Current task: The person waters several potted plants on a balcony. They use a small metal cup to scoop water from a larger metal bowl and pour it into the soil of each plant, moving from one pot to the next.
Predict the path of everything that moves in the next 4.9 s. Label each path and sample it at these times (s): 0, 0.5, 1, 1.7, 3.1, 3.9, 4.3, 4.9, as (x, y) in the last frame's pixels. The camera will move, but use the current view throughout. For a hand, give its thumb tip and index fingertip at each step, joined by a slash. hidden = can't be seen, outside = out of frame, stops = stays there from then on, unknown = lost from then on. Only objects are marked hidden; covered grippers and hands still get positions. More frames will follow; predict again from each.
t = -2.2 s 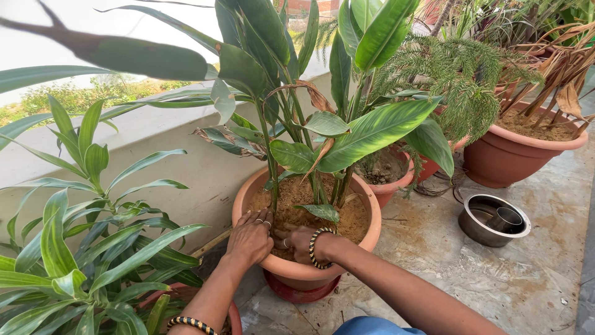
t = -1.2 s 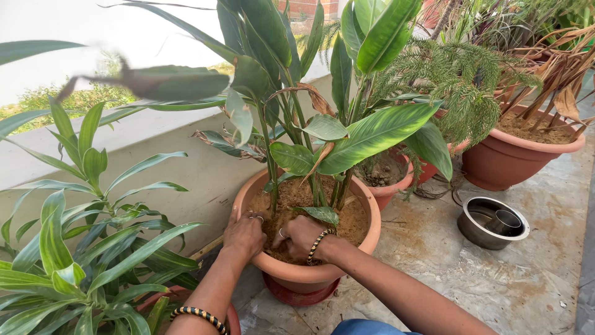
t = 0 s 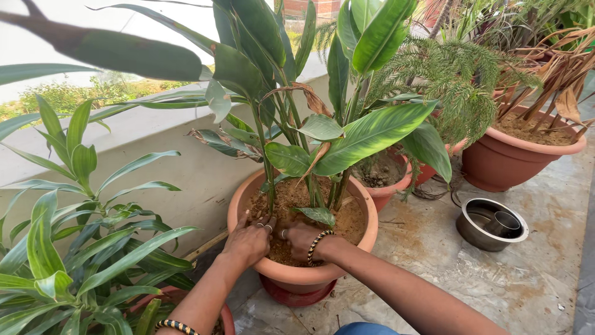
left hand: (261, 238)/(272, 221) (277, 244)/(282, 232) (285, 248)/(287, 218) (276, 237)/(283, 220) (281, 245)/(277, 241) (303, 260)/(300, 252) (313, 259)/(308, 241) (313, 258)/(306, 229)
right hand: (296, 247)/(282, 237) (339, 257)/(318, 263) (291, 253)/(303, 228) (283, 246)/(286, 223) (315, 261)/(296, 265) (347, 251)/(331, 261) (360, 239)/(339, 243) (356, 229)/(341, 233)

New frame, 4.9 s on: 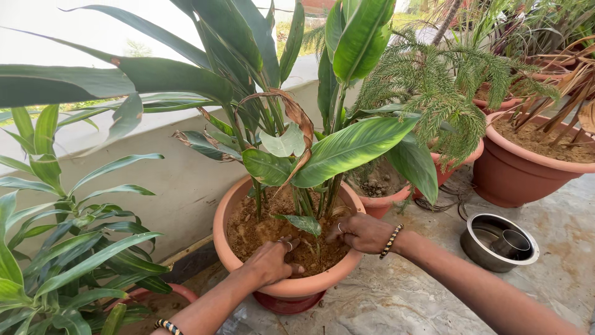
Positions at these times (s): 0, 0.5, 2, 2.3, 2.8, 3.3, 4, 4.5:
left hand: (301, 268)/(298, 236) (291, 254)/(290, 238) (308, 292)/(303, 269) (295, 278)/(289, 260) (296, 269)/(286, 244) (298, 259)/(281, 233) (297, 248)/(276, 222) (305, 243)/(285, 215)
right hand: (348, 241)/(333, 244) (346, 244)/(324, 238) (361, 232)/(337, 236) (351, 237)/(336, 243) (354, 241)/(324, 247) (352, 226)/(340, 220) (341, 226)/(338, 210) (340, 216)/(330, 206)

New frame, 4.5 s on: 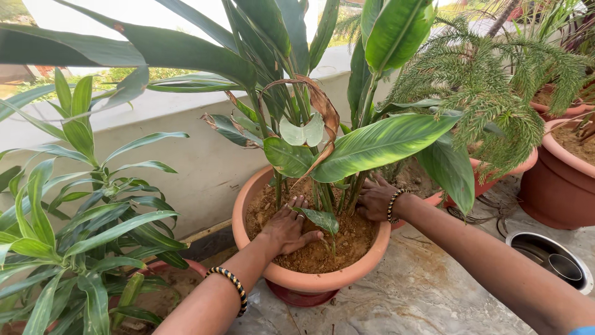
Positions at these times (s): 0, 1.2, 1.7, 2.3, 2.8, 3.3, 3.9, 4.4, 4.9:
left hand: (321, 234)/(303, 205) (321, 247)/(306, 216) (321, 251)/(310, 217) (312, 260)/(305, 239) (309, 262)/(308, 248) (305, 259)/(302, 238) (302, 252)/(292, 228) (299, 253)/(293, 229) (301, 256)/(297, 238)
right hand: (359, 211)/(350, 200) (362, 242)/(358, 227) (344, 246)/(336, 225) (358, 249)/(351, 246) (362, 254)/(351, 255) (370, 236)/(367, 233) (370, 232)/(362, 225) (357, 243)/(352, 229) (367, 250)/(359, 255)

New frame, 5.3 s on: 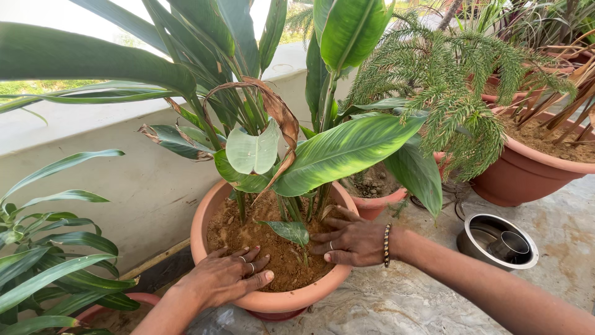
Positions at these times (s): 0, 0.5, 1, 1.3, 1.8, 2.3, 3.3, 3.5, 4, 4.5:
left hand: (269, 278)/(264, 259) (260, 255)/(244, 256) (242, 241)/(236, 210) (243, 244)/(232, 217) (267, 265)/(249, 237) (281, 265)/(257, 237) (287, 267)/(247, 244) (294, 261)/(272, 235) (286, 282)/(283, 253) (288, 279)/(289, 248)
right hand: (328, 258)/(312, 250) (338, 237)/(338, 235) (332, 240)/(325, 221) (332, 241)/(326, 225) (331, 251)/(323, 236) (333, 253)/(332, 240) (321, 263)/(314, 247) (322, 263)/(316, 247) (325, 262)/(318, 255) (314, 271)/(303, 258)

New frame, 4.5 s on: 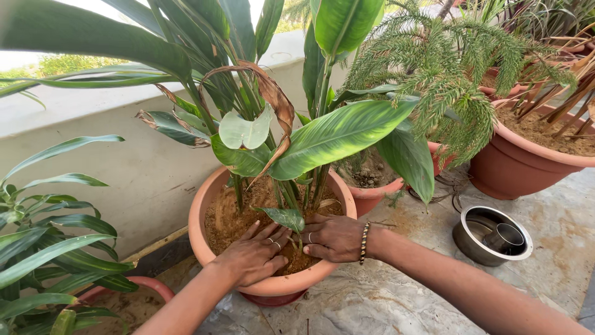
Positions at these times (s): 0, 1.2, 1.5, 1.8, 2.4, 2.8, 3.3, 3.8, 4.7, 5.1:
left hand: (283, 260)/(284, 231) (275, 276)/(274, 261) (265, 259)/(259, 233) (273, 248)/(259, 217) (271, 241)/(252, 214) (275, 257)/(253, 231) (288, 248)/(268, 218) (284, 249)/(268, 217) (230, 241)/(239, 214) (222, 236)/(230, 225)
right hand: (308, 252)/(298, 240) (327, 253)/(313, 254) (331, 226)/(325, 222) (331, 219)/(326, 216) (330, 220)/(333, 210) (320, 248)/(313, 239) (306, 252)/(296, 237) (312, 244)/(297, 234) (224, 270)/(237, 235) (228, 250)/(243, 227)

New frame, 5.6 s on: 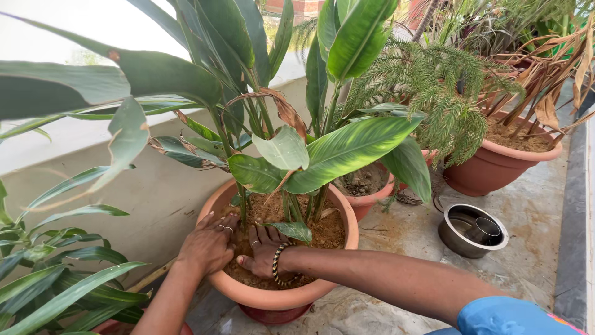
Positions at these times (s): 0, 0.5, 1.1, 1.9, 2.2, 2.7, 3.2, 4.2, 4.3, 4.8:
small metal cup: (484, 231) (484, 231) (484, 231) (484, 231) (484, 231) (484, 231) (484, 231) (493, 230) (498, 232) (481, 228)
left hand: (231, 246)/(234, 214) (237, 252)/(236, 239) (252, 273)/(255, 261) (291, 264)/(286, 243) (288, 255)/(282, 240) (285, 270)/(279, 250) (362, 258)/(348, 258) (461, 246)/(466, 228) (457, 244)/(463, 226) (452, 228)/(454, 207)
right hand: (240, 260)/(253, 227) (248, 269)/(243, 250) (280, 295)/(269, 277) (324, 252)/(319, 244) (326, 230)/(327, 222) (331, 251)/(335, 246) (368, 217)/(374, 209) (480, 247)/(492, 244) (480, 247)/(500, 242) (474, 240)/(482, 239)

